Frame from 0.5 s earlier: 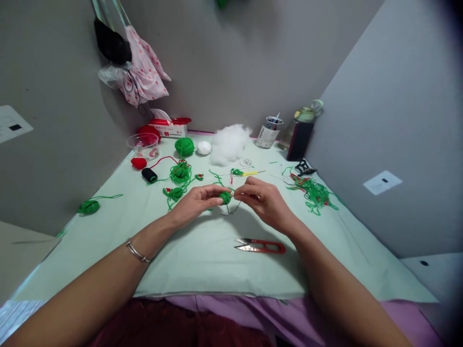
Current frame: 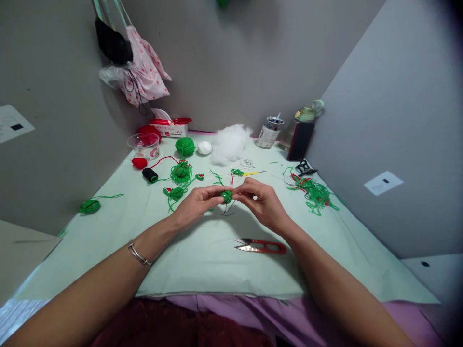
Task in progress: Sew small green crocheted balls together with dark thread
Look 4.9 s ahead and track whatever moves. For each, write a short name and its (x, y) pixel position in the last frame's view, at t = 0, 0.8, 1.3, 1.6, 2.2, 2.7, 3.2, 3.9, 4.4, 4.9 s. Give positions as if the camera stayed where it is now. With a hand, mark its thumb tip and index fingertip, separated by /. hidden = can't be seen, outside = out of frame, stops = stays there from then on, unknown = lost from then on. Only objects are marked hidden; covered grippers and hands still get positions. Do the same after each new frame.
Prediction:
small green crocheted ball: (226, 197) (223, 198) (217, 194) (218, 190) (220, 193) (225, 197) (224, 195) (221, 198) (214, 194) (214, 196)
sewing needle: (232, 195) hidden hidden (261, 181) (231, 193) (230, 196) (229, 194) (265, 172) (294, 154) (258, 181)
dark thread strand: (228, 208) (227, 213) (251, 196) (243, 204) (227, 205) (227, 209) (226, 210) (226, 211) (253, 181) (242, 188)
left hand: (226, 198)/(234, 190) (226, 204)/(232, 197) (221, 200)/(226, 190) (223, 198)/(224, 186) (223, 199)/(225, 188) (226, 203)/(231, 191) (227, 202)/(229, 192) (225, 203)/(224, 199) (220, 200)/(218, 191) (222, 196)/(220, 194)
right hand: (233, 195)/(233, 199) (231, 199)/(226, 201) (289, 172)/(289, 182) (265, 180)/(264, 183) (236, 196)/(234, 200) (234, 197)/(230, 200) (229, 196)/(232, 200) (231, 192)/(228, 196) (292, 155)/(291, 162) (247, 246)/(246, 236)

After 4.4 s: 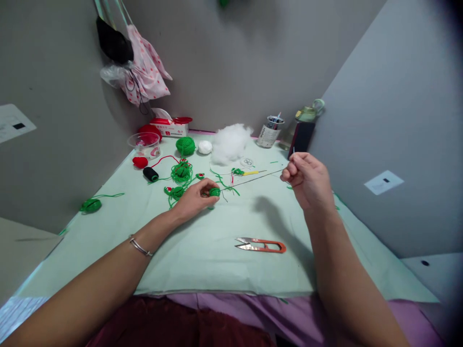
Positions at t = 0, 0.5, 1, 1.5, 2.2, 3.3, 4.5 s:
red thread snips: (261, 246) (258, 246) (256, 240) (245, 211) (228, 194) (226, 191) (230, 188)
sewing needle: (294, 153) (258, 180) (258, 180) (258, 180) (258, 180) (258, 180) hidden
dark thread strand: (253, 179) (242, 186) (242, 186) hidden hidden hidden hidden
left hand: (220, 199)/(218, 190) (222, 195)/(220, 193) (212, 178)/(212, 185) (220, 192)/(221, 184) (223, 199)/(227, 184) stops
right hand: (291, 154)/(291, 161) (247, 245)/(246, 235) (249, 240)/(250, 234) (238, 203)/(232, 202) (230, 197)/(226, 197) (228, 196)/(226, 197) (232, 191)/(228, 191)

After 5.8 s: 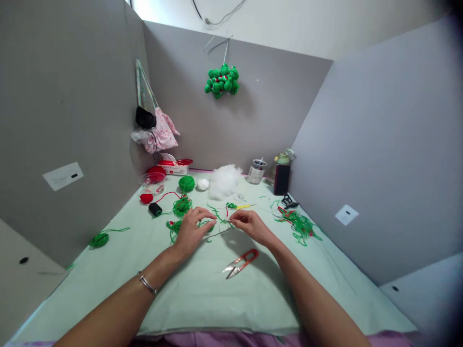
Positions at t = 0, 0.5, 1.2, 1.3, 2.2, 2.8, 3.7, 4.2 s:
small green crocheted ball: hidden hidden (183, 230) (183, 230) (183, 230) (184, 231) (185, 233) (197, 231)
sewing needle: (229, 221) (220, 229) hidden hidden hidden hidden hidden (236, 211)
dark thread strand: (220, 232) (217, 233) (139, 186) (135, 204) (141, 208) (145, 211) stops
black thread spool: (155, 209) (155, 209) (155, 209) (155, 209) (180, 201) (243, 190) hidden hidden
left hand: (214, 221)/(216, 221) (220, 229)/(218, 231) (134, 172)/(133, 173) (128, 178)/(127, 179) (184, 199)/(184, 195) (247, 188)/(241, 186) (182, 243)/(191, 235) (198, 228)/(199, 227)
right hand: (232, 221)/(230, 225) (223, 229)/(222, 233) (241, 217)/(239, 221) (240, 218)/(238, 221) (236, 222)/(232, 225) (231, 227)/(227, 230) (233, 214)/(234, 217) (237, 212)/(238, 214)

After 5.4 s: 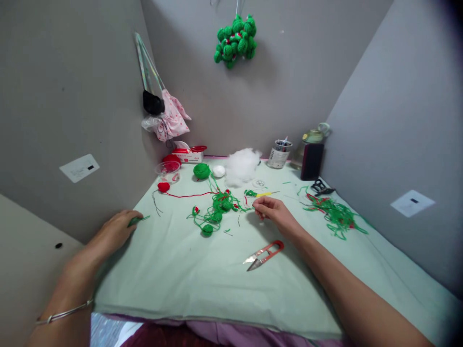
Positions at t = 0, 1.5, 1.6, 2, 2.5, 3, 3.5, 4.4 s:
small green crocheted ball: (207, 230) (207, 230) (207, 230) (207, 230) (207, 230) (207, 230) (232, 223) (243, 219)
left hand: (137, 223)/(143, 218) (189, 149)/(189, 147) (189, 153)/(193, 153) (225, 190)/(226, 191) (253, 190)/(257, 192) (214, 220)/(223, 225) (240, 209)/(241, 212) (230, 190)/(231, 202)
right hand: (252, 204)/(254, 208) (259, 209)/(254, 210) (259, 208)/(256, 209) (261, 205)/(260, 208) (261, 205)/(261, 209) (252, 206)/(254, 211) (249, 212)/(250, 217) (255, 203)/(256, 207)

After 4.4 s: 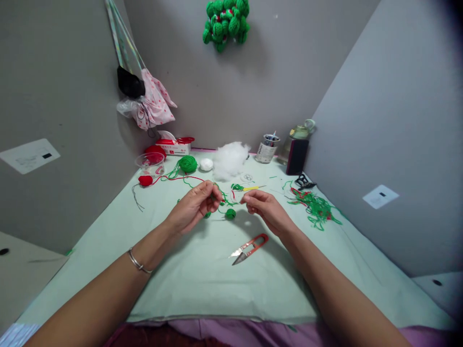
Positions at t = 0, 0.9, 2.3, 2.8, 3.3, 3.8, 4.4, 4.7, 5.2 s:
left hand: (217, 183)/(218, 196) (225, 213)/(240, 203) (224, 214)/(236, 202) (224, 214)/(236, 201) (226, 214)/(235, 201) (226, 213)/(235, 199) (222, 214)/(235, 200) (223, 214)/(236, 205) (231, 207)/(227, 209)
right hand: (243, 197)/(244, 201) (236, 205)/(233, 209) (235, 206)/(233, 212) (237, 208)/(233, 210) (236, 208)/(232, 212) (235, 208)/(233, 213) (233, 208)/(233, 214) (234, 208)/(234, 213) (233, 211)/(230, 213)

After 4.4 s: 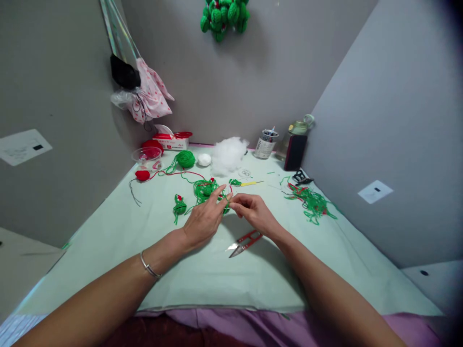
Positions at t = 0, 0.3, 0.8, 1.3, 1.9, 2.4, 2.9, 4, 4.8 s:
small green crocheted ball: (226, 208) (227, 207) (223, 209) (222, 209) (223, 208) hidden hidden (250, 197) (232, 211)
sewing needle: (229, 202) (232, 199) (228, 201) (228, 200) (234, 197) (250, 190) hidden hidden hidden
small green crocheted piece with red tail: (235, 182) (235, 182) (235, 182) (235, 182) (235, 182) (235, 182) (235, 182) (237, 185) (229, 202)
left hand: (220, 208)/(232, 194) (220, 208)/(233, 199) (228, 201)/(224, 203) (223, 202)/(219, 204) (217, 194)/(212, 193) (233, 213)/(232, 207) (235, 215)/(228, 219) (229, 214)/(231, 214) (229, 203)/(227, 208)
right hand: (230, 202)/(231, 208) (231, 201)/(232, 207) (230, 205)/(227, 207) (232, 204)/(228, 206) (235, 197)/(236, 201) (252, 188)/(254, 193) (268, 178)/(268, 181) (240, 183)/(244, 183) (233, 200)/(240, 201)

